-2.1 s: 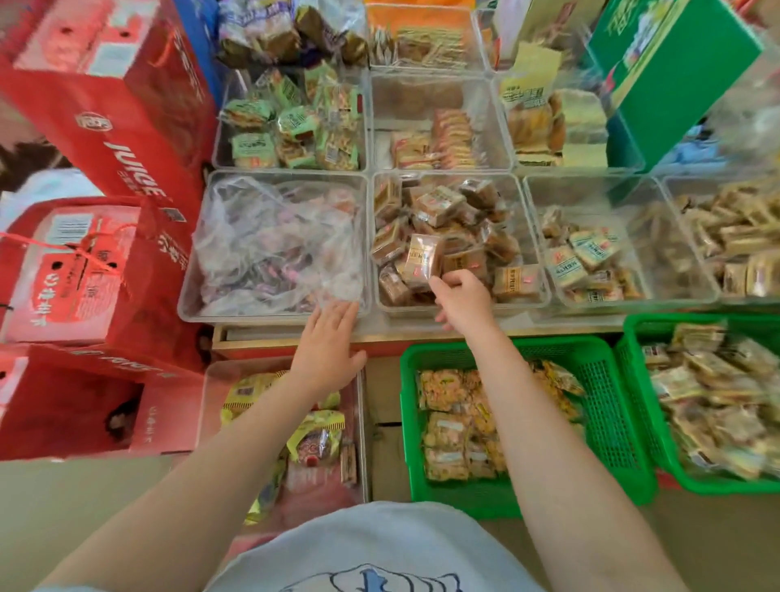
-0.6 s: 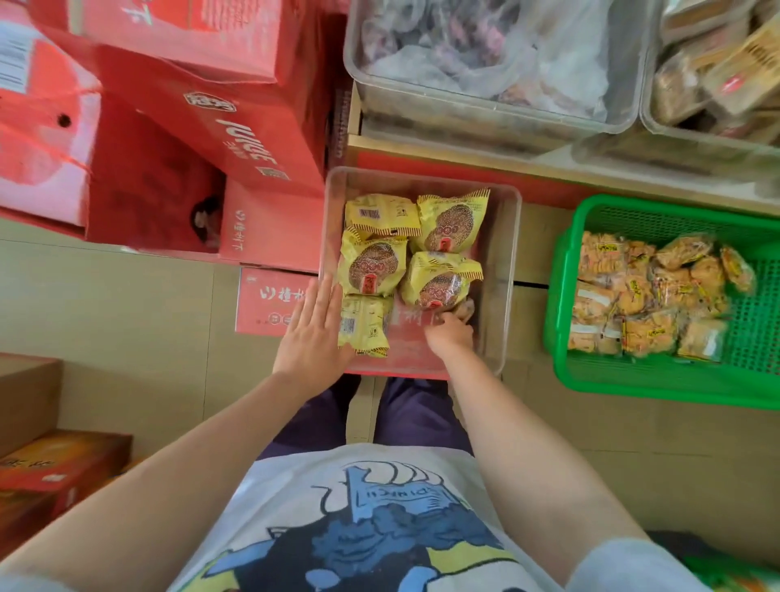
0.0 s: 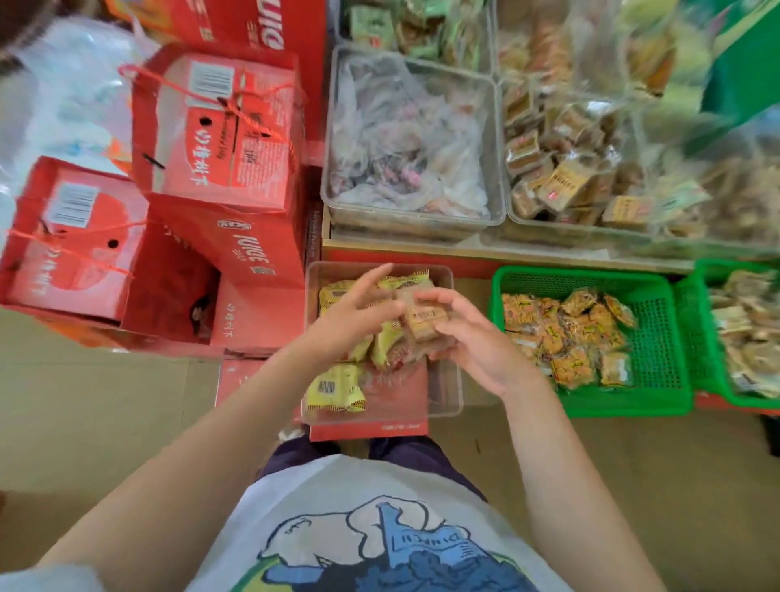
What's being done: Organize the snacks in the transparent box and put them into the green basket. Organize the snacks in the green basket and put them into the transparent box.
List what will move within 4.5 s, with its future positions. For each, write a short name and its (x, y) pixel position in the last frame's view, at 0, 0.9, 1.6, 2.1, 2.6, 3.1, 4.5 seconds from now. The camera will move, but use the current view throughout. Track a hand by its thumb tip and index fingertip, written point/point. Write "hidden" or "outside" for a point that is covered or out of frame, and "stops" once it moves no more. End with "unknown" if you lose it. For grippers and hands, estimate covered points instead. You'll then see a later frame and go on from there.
dark brown snack packet: (424, 320) (655, 205) (623, 215) stops
green-label cracker packet: hidden (738, 321) (738, 321) (738, 321) (750, 312) outside outside
left hand: (407, 303)/(399, 264) (573, 254)/(551, 209) (603, 293)/(588, 262) (739, 311)/(730, 303) (773, 314)/(752, 307) outside (716, 289)/(710, 235)
right hand: (434, 325)/(415, 303) (677, 217)/(676, 217) (645, 275)/(635, 272) (757, 338)/(750, 332) (757, 322)/(748, 301) outside outside

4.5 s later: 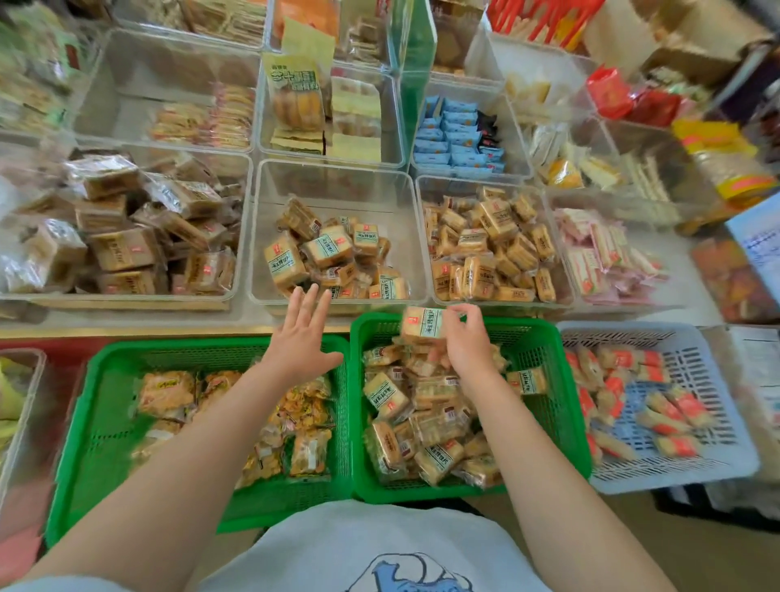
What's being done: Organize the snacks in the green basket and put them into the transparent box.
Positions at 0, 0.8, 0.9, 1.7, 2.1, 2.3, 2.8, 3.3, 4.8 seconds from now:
green-label cracker packet: (423, 323) (355, 285) (355, 285) (355, 285) (355, 285) (355, 285) (355, 285) hidden hidden
green-label cracker packet: hidden (429, 337) (430, 336) (373, 258) (370, 264) stops
green-label cracker packet: hidden hidden hidden hidden hidden hidden (404, 334) (339, 252) (339, 252)
left hand: (339, 352)/(324, 288) (344, 358)/(324, 293) (343, 357)/(324, 294) (347, 332)/(326, 293) (352, 334)/(324, 295) (349, 332)/(323, 294) (342, 351)/(322, 293) stops
right hand: (447, 312)/(445, 311) (443, 336)/(459, 329) (432, 340)/(461, 333) (374, 272)/(373, 266) (398, 351)/(392, 337) (399, 367)/(388, 339) (412, 317)/(411, 327) (392, 279)/(393, 266) (388, 283)/(380, 284)

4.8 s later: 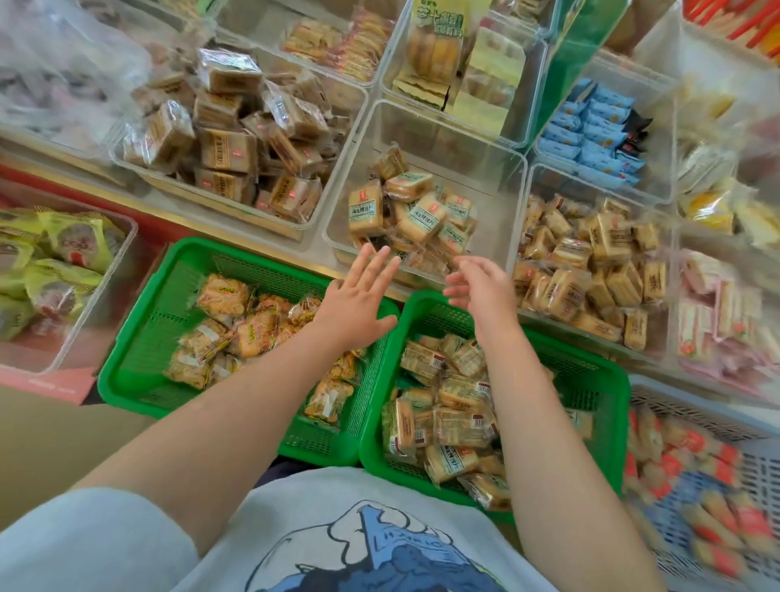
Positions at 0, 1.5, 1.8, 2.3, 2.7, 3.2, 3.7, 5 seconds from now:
green-label cracker packet: hidden (472, 351) (472, 351) (455, 352) (456, 339) (471, 222) stops
green-label cracker packet: (422, 361) (422, 361) (422, 361) (422, 361) (422, 361) (422, 361) (422, 360) (461, 183)
right hand: (462, 266)/(454, 263) (484, 216)/(494, 215) (481, 259)/(472, 253) (451, 375)/(472, 340) (473, 338)/(478, 335) (474, 252)/(477, 248) (446, 350)/(445, 344) (458, 198)/(444, 218)

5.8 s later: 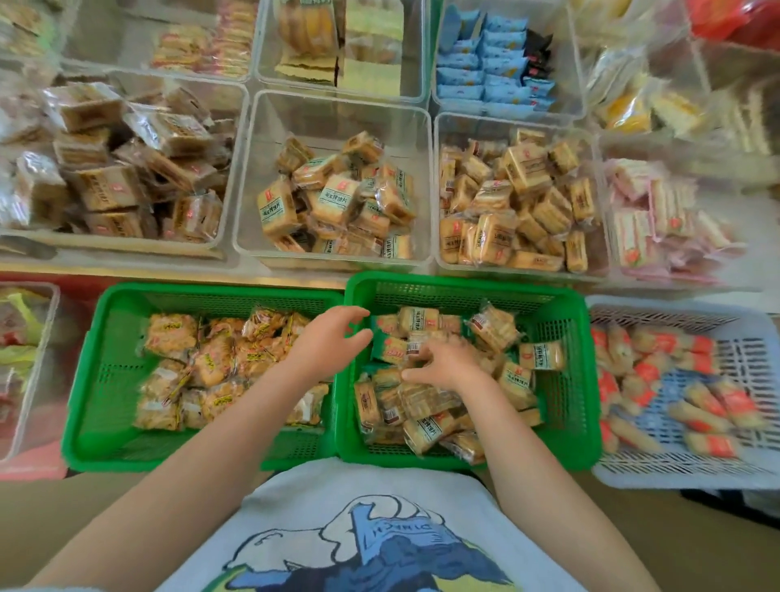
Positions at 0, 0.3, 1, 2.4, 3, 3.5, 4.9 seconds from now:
green-label cracker packet: (427, 398) (419, 395) (343, 276) (372, 150) stops
green-label cracker packet: (367, 404) (367, 404) (367, 404) (365, 402) (388, 343) (362, 284) (390, 232)
left hand: (370, 328)/(367, 309) (373, 334)/(376, 324) (347, 270)/(339, 256) (331, 394)/(334, 341) (394, 378)/(382, 307) (354, 264)/(352, 280) (337, 318)/(323, 251)
right hand: (403, 372)/(420, 347) (421, 411)/(420, 370) (336, 300)/(348, 282) (349, 400)/(371, 390) (378, 317)/(386, 327) (369, 271)/(370, 283) (415, 241)/(377, 253)

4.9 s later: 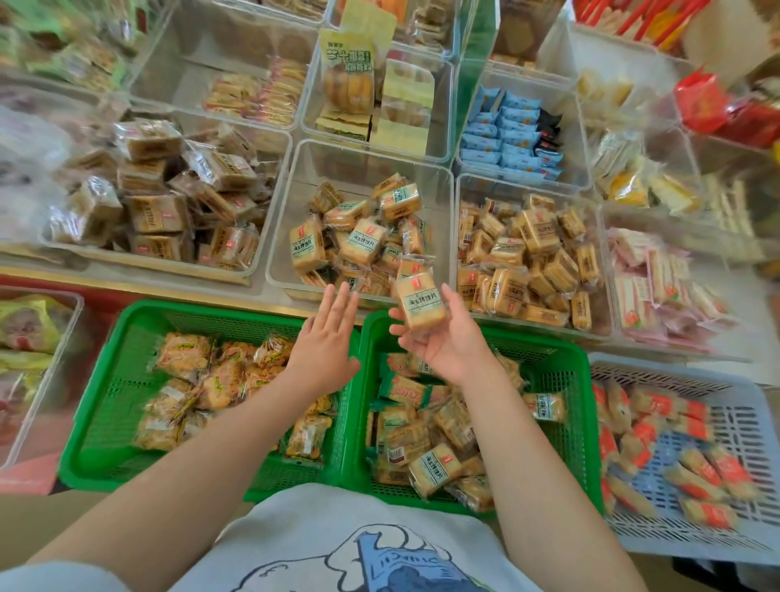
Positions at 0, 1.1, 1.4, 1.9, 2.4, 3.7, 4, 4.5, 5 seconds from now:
green-label cracker packet: (419, 299) (392, 254) stops
green-label cracker packet: hidden (418, 364) (413, 348) (329, 248) (324, 264) stops
green-label cracker packet: hidden (407, 443) (407, 443) (407, 443) (401, 444) (381, 294) (372, 258) (363, 280) (363, 280)
left hand: (356, 354)/(350, 290) (372, 359)/(380, 295) (398, 341)/(381, 283) (322, 264)/(312, 246) (360, 389)/(360, 362) (365, 269)/(360, 266) (336, 304)/(336, 277) (374, 364)/(379, 360) (405, 423)/(410, 425)
right hand: (440, 289)/(403, 296) (428, 380)/(437, 353) (417, 369)/(423, 337) (397, 337)/(403, 292) (396, 440)/(396, 409) (387, 287)/(390, 278) (388, 261)/(392, 241) (419, 368)/(419, 368) (446, 480)/(431, 440)

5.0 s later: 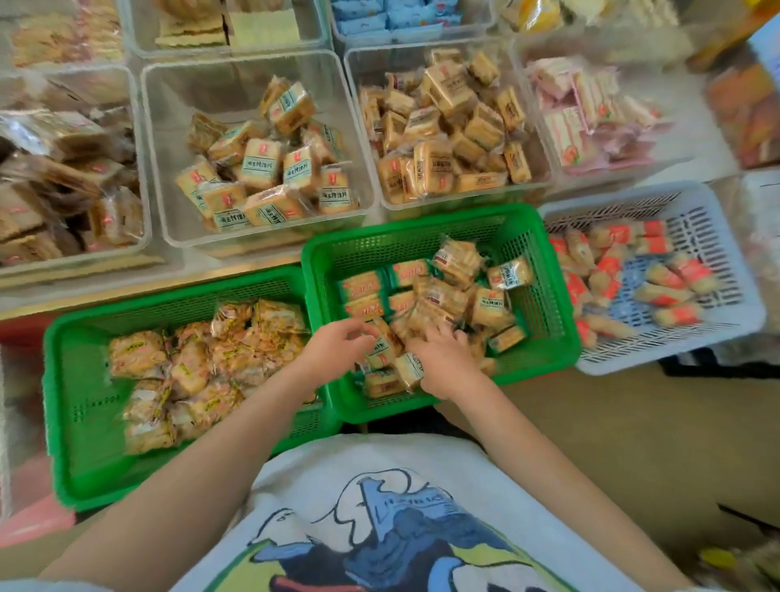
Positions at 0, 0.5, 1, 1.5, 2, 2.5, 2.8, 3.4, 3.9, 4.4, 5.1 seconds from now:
green-label cracker packet: (412, 367) (304, 271) (236, 124) (245, 107) stops
green-label cracker packet: (457, 260) (457, 260) (455, 260) (453, 260) (452, 259) (402, 249) (328, 194) (291, 125) stops
green-label cracker packet: hidden hidden hidden hidden hidden (429, 314) (429, 314) (429, 314) (416, 303) (321, 203) (200, 132)
left hand: (371, 335)/(379, 335) (286, 267)/(295, 264) (247, 261)/(208, 219) (319, 269)/(293, 216) (365, 273)/(340, 216) (382, 219)/(376, 193) (304, 181)/(298, 174) (332, 255)/(318, 197) (392, 296)/(388, 272) (307, 197)/(306, 211) (325, 284)/(330, 283)
right hand: (432, 372)/(409, 343) (301, 257)/(306, 233) (229, 126)/(229, 141) (400, 215)/(391, 217) (449, 280)/(462, 242) (401, 216)/(377, 239) (333, 171)/(329, 187) (377, 193)/(373, 201) (415, 316)/(422, 291) (382, 192)/(373, 204) (396, 276)/(392, 268)

